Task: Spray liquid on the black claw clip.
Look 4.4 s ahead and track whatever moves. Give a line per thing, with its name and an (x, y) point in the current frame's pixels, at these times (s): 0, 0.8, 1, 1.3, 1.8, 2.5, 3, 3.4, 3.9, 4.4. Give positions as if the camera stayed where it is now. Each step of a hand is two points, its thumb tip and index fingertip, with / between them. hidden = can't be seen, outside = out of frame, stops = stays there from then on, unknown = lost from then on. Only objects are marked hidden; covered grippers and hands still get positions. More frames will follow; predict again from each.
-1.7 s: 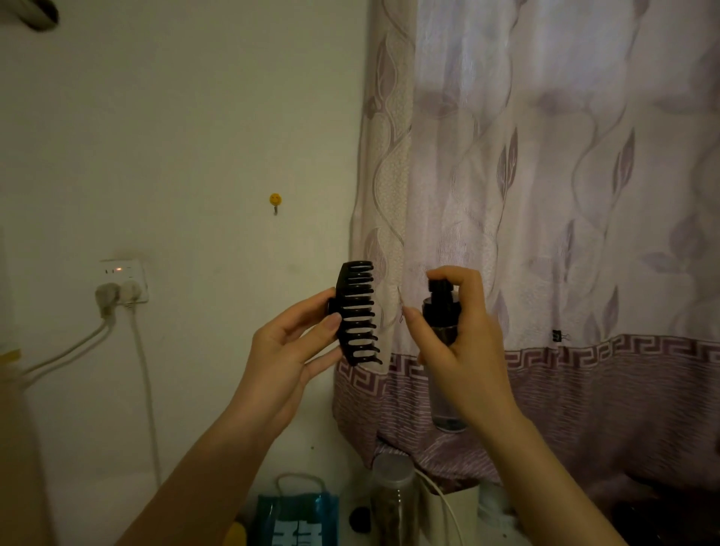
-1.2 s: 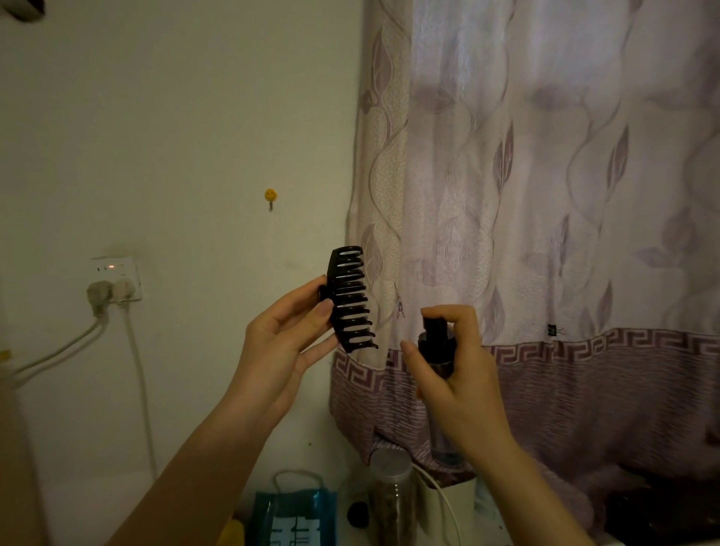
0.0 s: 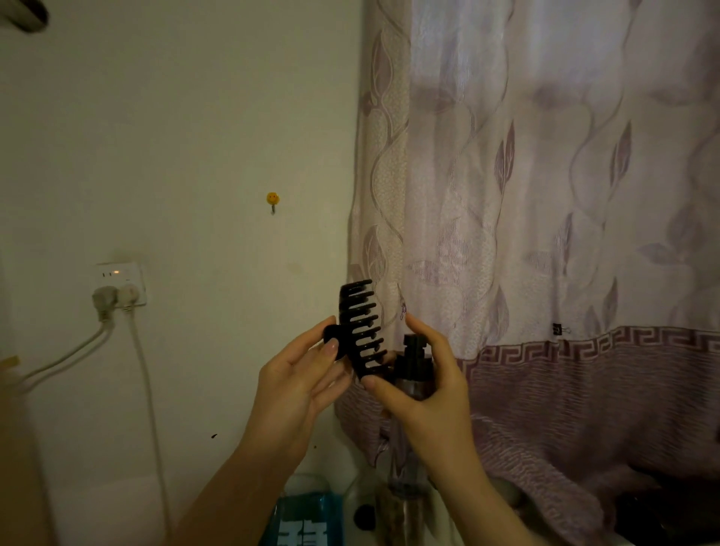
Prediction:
black claw clip: (359, 329) (359, 356) (361, 361) (355, 370) (355, 383) (356, 386) (347, 386) (350, 405) (326, 455) outside
clear spray bottle with black pump: (409, 411) (404, 412) (403, 414) (402, 418) (430, 410) (450, 426) (453, 452) (432, 475) (397, 521) outside
left hand: (335, 348)/(339, 317) (363, 320)/(346, 299) (353, 325)/(346, 309) (339, 333)/(339, 318) (329, 343)/(333, 323) (326, 346)/(334, 325) (310, 352)/(318, 331) (311, 375)/(312, 350) (287, 437)/(287, 415) outside
right hand: (363, 382)/(400, 318) (373, 405)/(396, 343) (368, 410)/(397, 345) (352, 418)/(391, 344) (389, 379)/(413, 319) (410, 377)/(424, 360) (413, 401)/(430, 384) (381, 450)/(419, 363) (355, 492)/(377, 427) outside/(304, 521)

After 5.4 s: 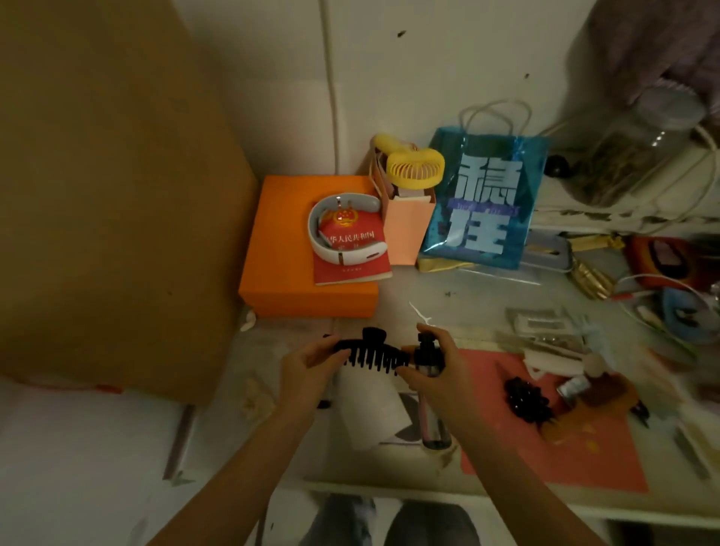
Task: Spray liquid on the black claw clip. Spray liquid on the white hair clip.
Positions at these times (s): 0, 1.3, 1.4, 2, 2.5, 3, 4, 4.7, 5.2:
clear spray bottle with black pump: (432, 391) (415, 368) (415, 368) (451, 372) (589, 395) (686, 400) (699, 365) outside outside
white triangular hair clip: (554, 364) (554, 364) (554, 364) (554, 364) (554, 363) (555, 362) (588, 310) outside outside
left hand: (346, 352)/(341, 335) (357, 339)/(360, 323) (358, 340)/(360, 321) (389, 334)/(389, 318) (511, 345)/(501, 330) (571, 370)/(554, 352) (580, 316)/(583, 293) outside outside
right hand: (399, 369)/(415, 329) (394, 347)/(414, 323) (393, 347)/(415, 323) (428, 347)/(453, 320) (560, 360)/(590, 335) (644, 367)/(663, 343) (654, 332)/(676, 301) outside outside

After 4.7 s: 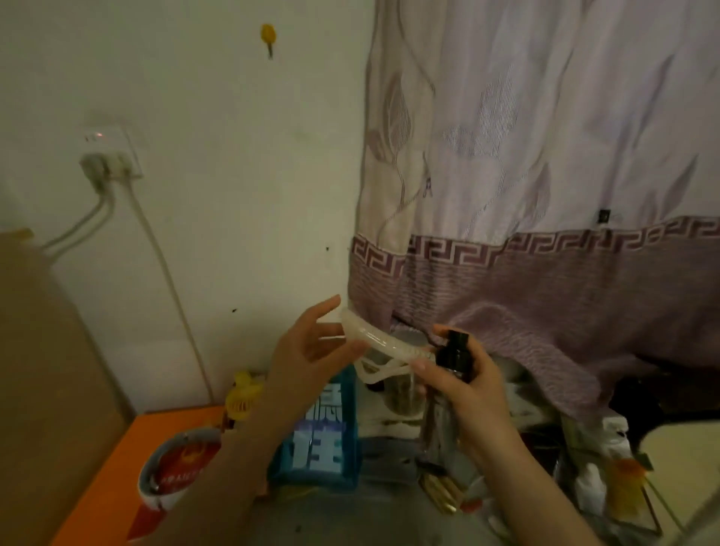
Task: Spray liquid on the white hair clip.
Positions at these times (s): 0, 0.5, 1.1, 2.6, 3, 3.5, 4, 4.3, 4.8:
clear spray bottle with black pump: (444, 400) (426, 352) (439, 338) (512, 187) (521, 211) (503, 251) (492, 250) (521, 231) (512, 252)
white triangular hair clip: (381, 347) (381, 270) (397, 238) (391, 157) (391, 155) (362, 134) (383, 188) (397, 231) (404, 258)
left hand: (362, 343)/(347, 298) (373, 293)/(361, 245) (382, 255)/(379, 212) (367, 164)/(371, 114) (369, 160)/(370, 111) (343, 152)/(336, 104) (358, 192)/(363, 146) (371, 229)/(383, 186) (388, 249)/(404, 211)
right hand: (413, 363)/(430, 332) (412, 299)/(429, 274) (414, 288)/(432, 251) (486, 108)/(521, 83) (492, 141)/(522, 110) (472, 185)/(501, 166) (453, 194)/(485, 132) (477, 177)/(514, 87) (448, 221)/(447, 159)

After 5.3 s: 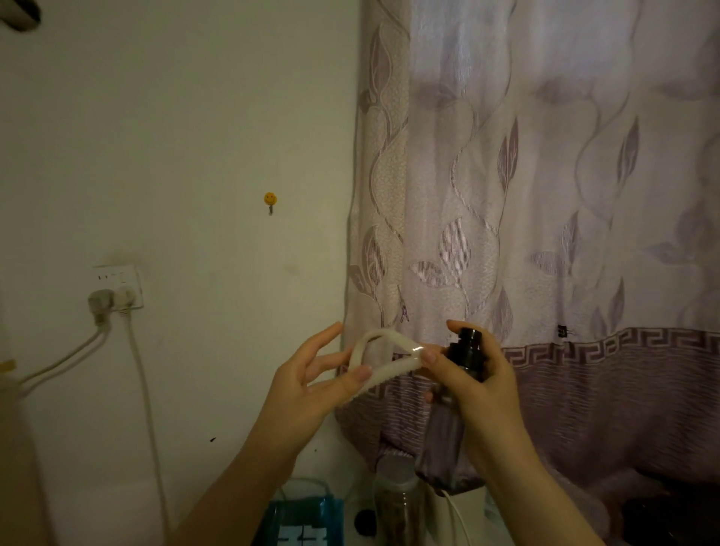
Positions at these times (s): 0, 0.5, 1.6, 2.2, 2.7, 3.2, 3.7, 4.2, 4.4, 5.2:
clear spray bottle with black pump: (450, 410) (425, 440) (454, 416) (451, 408) (454, 419) (428, 478) outside outside outside outside
white triangular hair clip: (382, 359) (372, 359) (350, 370) (356, 365) (359, 371) (357, 443) outside outside outside outside
left hand: (368, 373)/(347, 319) (356, 367)/(332, 328) (329, 347)/(327, 332) (335, 338)/(335, 322) (333, 344)/(330, 320) (339, 414)/(332, 385) (286, 532)/(274, 494) outside outside outside
right hand: (422, 358)/(440, 325) (415, 378)/(437, 350) (424, 365)/(439, 328) (421, 356)/(435, 339) (419, 375)/(439, 317) (379, 443)/(393, 366) (326, 542)/(332, 480) outside outside outside

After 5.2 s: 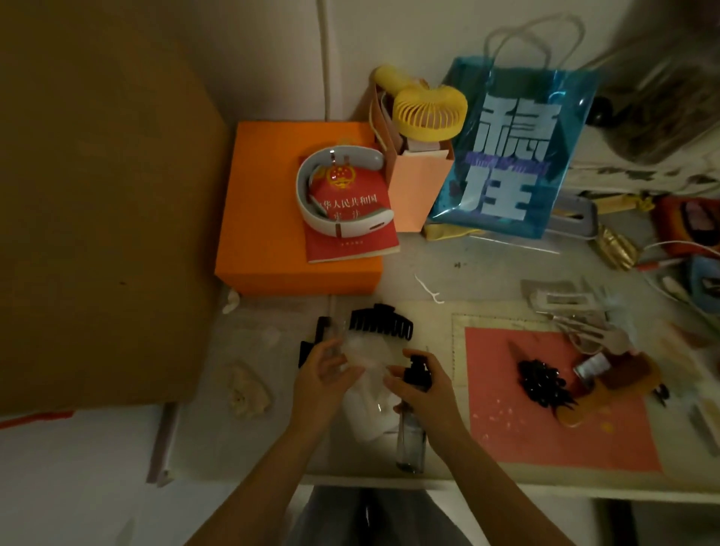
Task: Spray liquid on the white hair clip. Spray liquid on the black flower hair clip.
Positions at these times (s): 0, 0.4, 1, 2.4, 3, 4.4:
clear spray bottle with black pump: (413, 413) (399, 408) (393, 409) (703, 409) (704, 418) outside
black flower hair clip: (544, 384) (544, 384) (544, 384) (544, 384) (543, 383) outside
left hand: (361, 367)/(346, 341) (340, 359)/(329, 332) (331, 359)/(323, 337) (585, 360)/(569, 323) (558, 380)/(527, 355) outside
right hand: (385, 378)/(400, 354) (382, 369)/(400, 354) (369, 372)/(391, 353) (661, 365)/(685, 343) (656, 383)/(676, 358) outside

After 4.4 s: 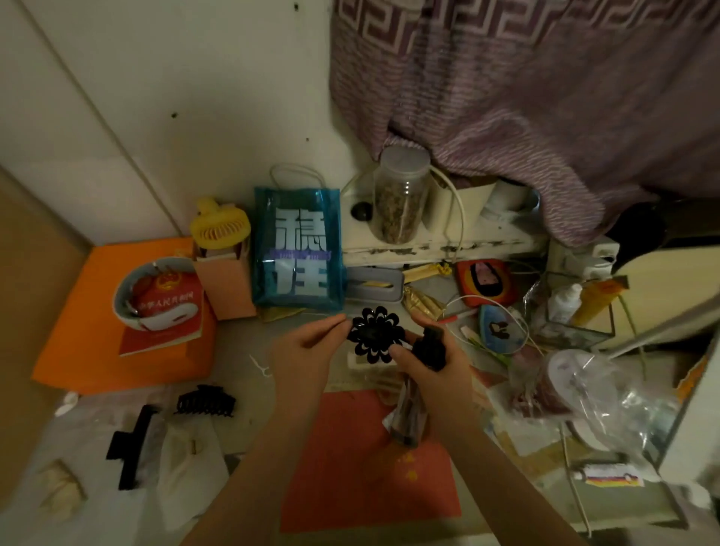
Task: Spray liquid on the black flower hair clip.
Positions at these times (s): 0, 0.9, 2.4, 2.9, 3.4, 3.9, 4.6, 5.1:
clear spray bottle with black pump: (416, 388) (469, 267) outside hidden hidden hidden hidden outside
black flower hair clip: (376, 334) (402, 203) hidden hidden hidden hidden hidden hidden
left hand: (346, 326)/(346, 312) (366, 208)/(363, 147) unknown
right hand: (391, 351)/(408, 319) (437, 206)/(449, 165) unknown

